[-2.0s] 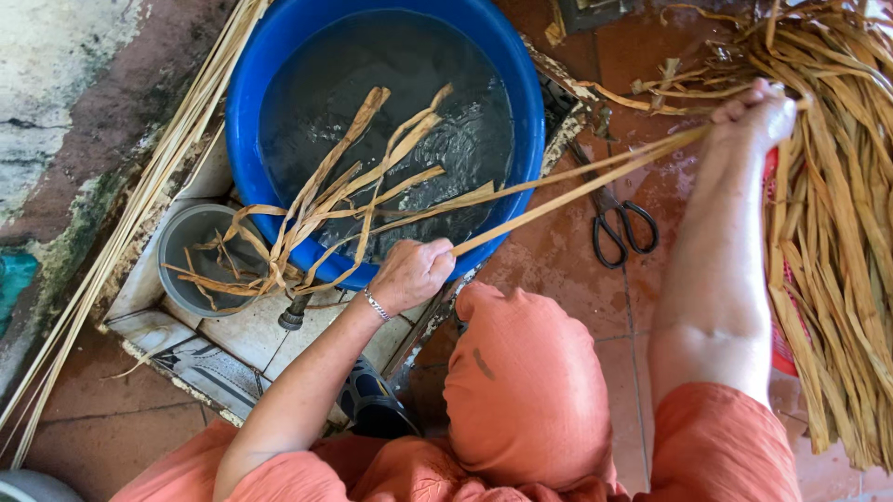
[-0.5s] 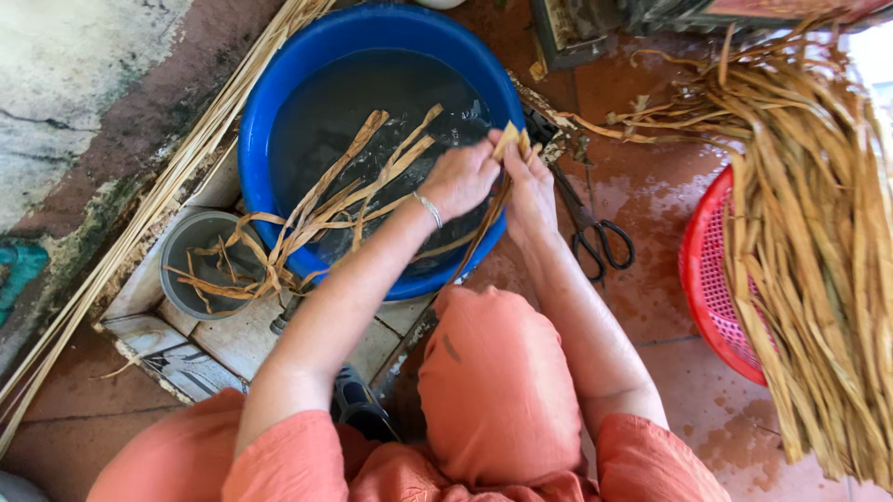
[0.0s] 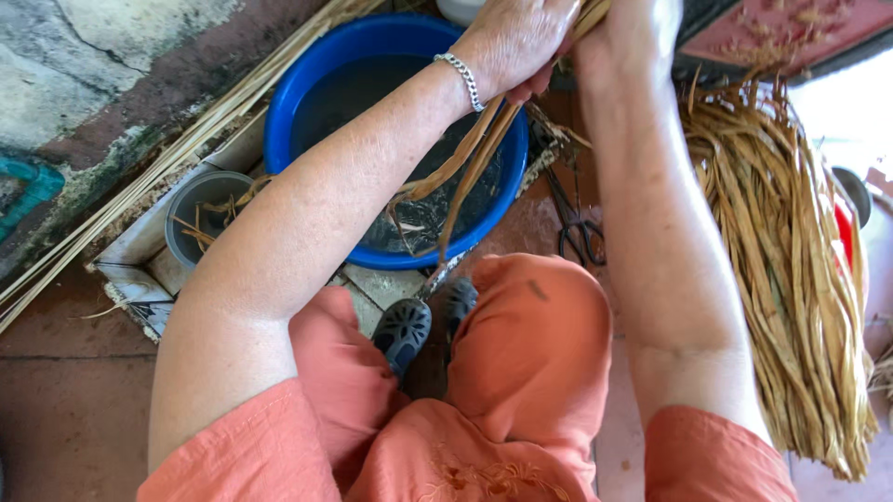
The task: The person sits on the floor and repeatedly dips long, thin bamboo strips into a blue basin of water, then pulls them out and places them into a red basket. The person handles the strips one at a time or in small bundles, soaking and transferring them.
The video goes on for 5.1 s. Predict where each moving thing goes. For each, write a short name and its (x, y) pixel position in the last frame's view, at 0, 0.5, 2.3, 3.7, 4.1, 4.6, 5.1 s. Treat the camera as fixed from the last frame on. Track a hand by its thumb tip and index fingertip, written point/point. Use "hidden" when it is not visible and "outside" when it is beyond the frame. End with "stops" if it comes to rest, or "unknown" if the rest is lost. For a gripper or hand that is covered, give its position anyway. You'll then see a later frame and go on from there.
bundle of long tan strips: (495, 119) (544, 99) (627, 154) (559, 120) (578, 136) (607, 160) (621, 165)
left hand: outside/(551, 52) (503, 112)/(499, 146) (392, 228)/(390, 234) (544, 107)/(538, 133) (538, 150)/(526, 173) (507, 181)/(494, 201) (455, 196)/(441, 212)

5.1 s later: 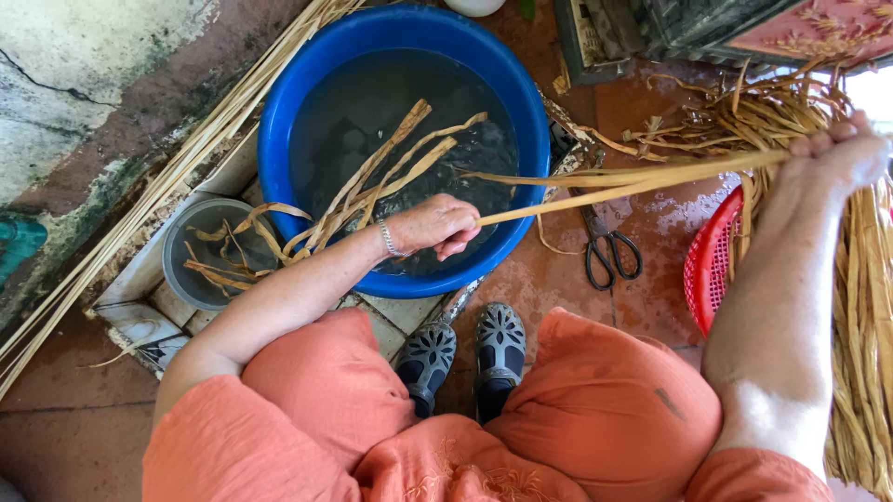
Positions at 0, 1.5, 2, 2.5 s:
bundle of long tan strips: (656, 176) (568, 167) (573, 154) (616, 139)
left hand: (472, 221)/(458, 240) (511, 176)/(514, 145) (585, 105)/(575, 131) (590, 149)/(580, 181)
right hand: (889, 126)/(869, 105) (570, 111)/(559, 112) (607, 80)/(577, 86) (691, 52)/(665, 70)

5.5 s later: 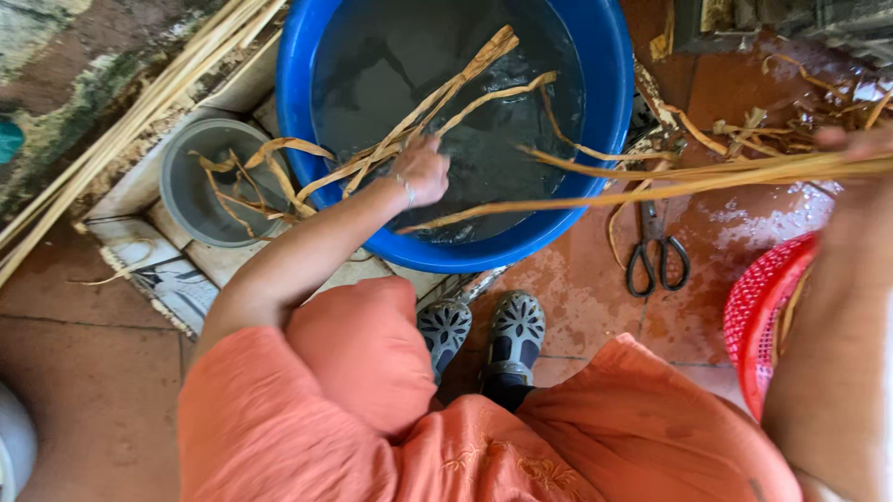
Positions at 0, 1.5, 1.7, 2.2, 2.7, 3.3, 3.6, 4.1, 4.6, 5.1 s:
bundle of long tan strips: (726, 176) (604, 174) (585, 183) (610, 193) (676, 171) (689, 178) (723, 199) (750, 234) (690, 173) (665, 208)
left hand: (440, 180)/(436, 173) (589, 155)/(591, 124) (598, 135)/(612, 132) (612, 163)/(592, 192) (609, 187)/(591, 214) (571, 214)/(553, 235) (539, 229)/(524, 247) (494, 244)/(476, 260) (404, 198)/(407, 191) (431, 128)/(437, 121)
right hand: (881, 116)/outside (624, 111)/(623, 102) (611, 118)/(597, 108) (706, 98)/(674, 98) (804, 93)/(807, 85) (874, 131)/(881, 123) outside unknown

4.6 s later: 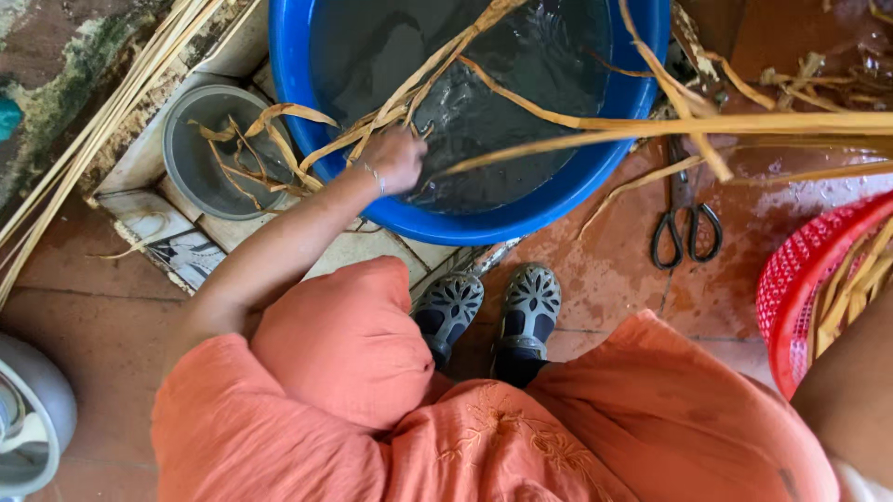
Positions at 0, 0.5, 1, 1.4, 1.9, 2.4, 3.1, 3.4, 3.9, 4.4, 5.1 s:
bundle of long tan strips: (739, 128) (707, 171) (625, 156) (676, 143) (677, 148) (636, 161) (664, 129) (703, 133) (731, 140) (722, 99) (642, 170)
long tan strip: hidden hidden (433, 59) (433, 59) (433, 59) (433, 59) (433, 59) (433, 59) (433, 59) (433, 59) (466, 29)
left hand: (415, 164)/(419, 156) (442, 85)/(448, 77) (524, 179)/(574, 165) (550, 149)/(557, 97) (622, 104)/(622, 114) (640, 112)/(631, 144) (576, 158)/(563, 186) (531, 180)/(516, 207) (488, 193)/(475, 210) (417, 171)/(423, 165) (473, 51)/(478, 36)
right hand: outside (756, 82)/(759, 81) (665, 64)/(637, 64) (706, 57)/(702, 45) (702, 74)/(687, 59) (708, 68)/(655, 80) (816, 12)/(781, 27) outside outside outside (665, 86)/(652, 86)

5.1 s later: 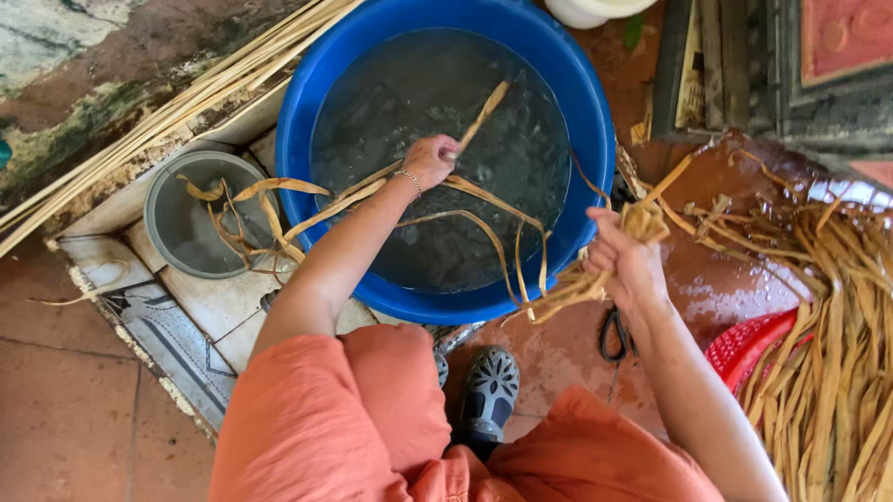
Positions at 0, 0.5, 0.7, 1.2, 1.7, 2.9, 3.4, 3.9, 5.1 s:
bundle of long tan strips: (586, 279) (584, 240) (590, 245) (588, 249) (628, 245) (672, 237) (621, 243) (604, 263) (599, 284)
long tan strip: (449, 153) (550, 246) (551, 285) hidden hidden hidden hidden hidden hidden
long tan strip: hidden hidden hidden hidden hidden (313, 208) (313, 208) (313, 208) (444, 186)
left hand: (451, 157)/(456, 145) (494, 238)/(507, 217) (515, 243)/(526, 220) (585, 214)/(571, 247) (554, 262)/(537, 283) (435, 270)/(434, 277) (314, 188)/(316, 180) (324, 140)/(324, 132) (438, 199)/(435, 184)
right hand: (604, 216)/(594, 213) (625, 179)/(605, 169) (622, 181)/(615, 177) (604, 197)/(589, 199) (789, 176)/(770, 187) unknown

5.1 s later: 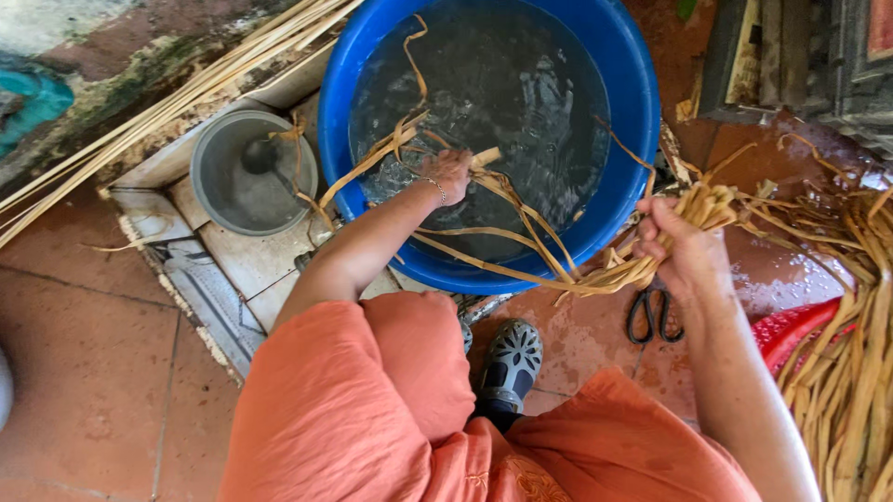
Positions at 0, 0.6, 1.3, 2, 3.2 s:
bundle of long tan strips: (635, 265) (621, 242) (692, 231) (684, 266) (619, 240)
long tan strip: (477, 163) (566, 167) (711, 178) hidden hidden
long tan strip: (366, 165) (366, 165) (366, 165) (389, 203) (542, 169)
left hand: (470, 176)/(467, 161) (567, 166)/(573, 168) (497, 180)/(504, 170) (407, 171)/(397, 165) (546, 158)/(550, 162)
right hand: (657, 201)/(651, 207) (631, 182)/(620, 172) (805, 158)/(804, 165) (772, 196)/(752, 194) (646, 168)/(635, 155)

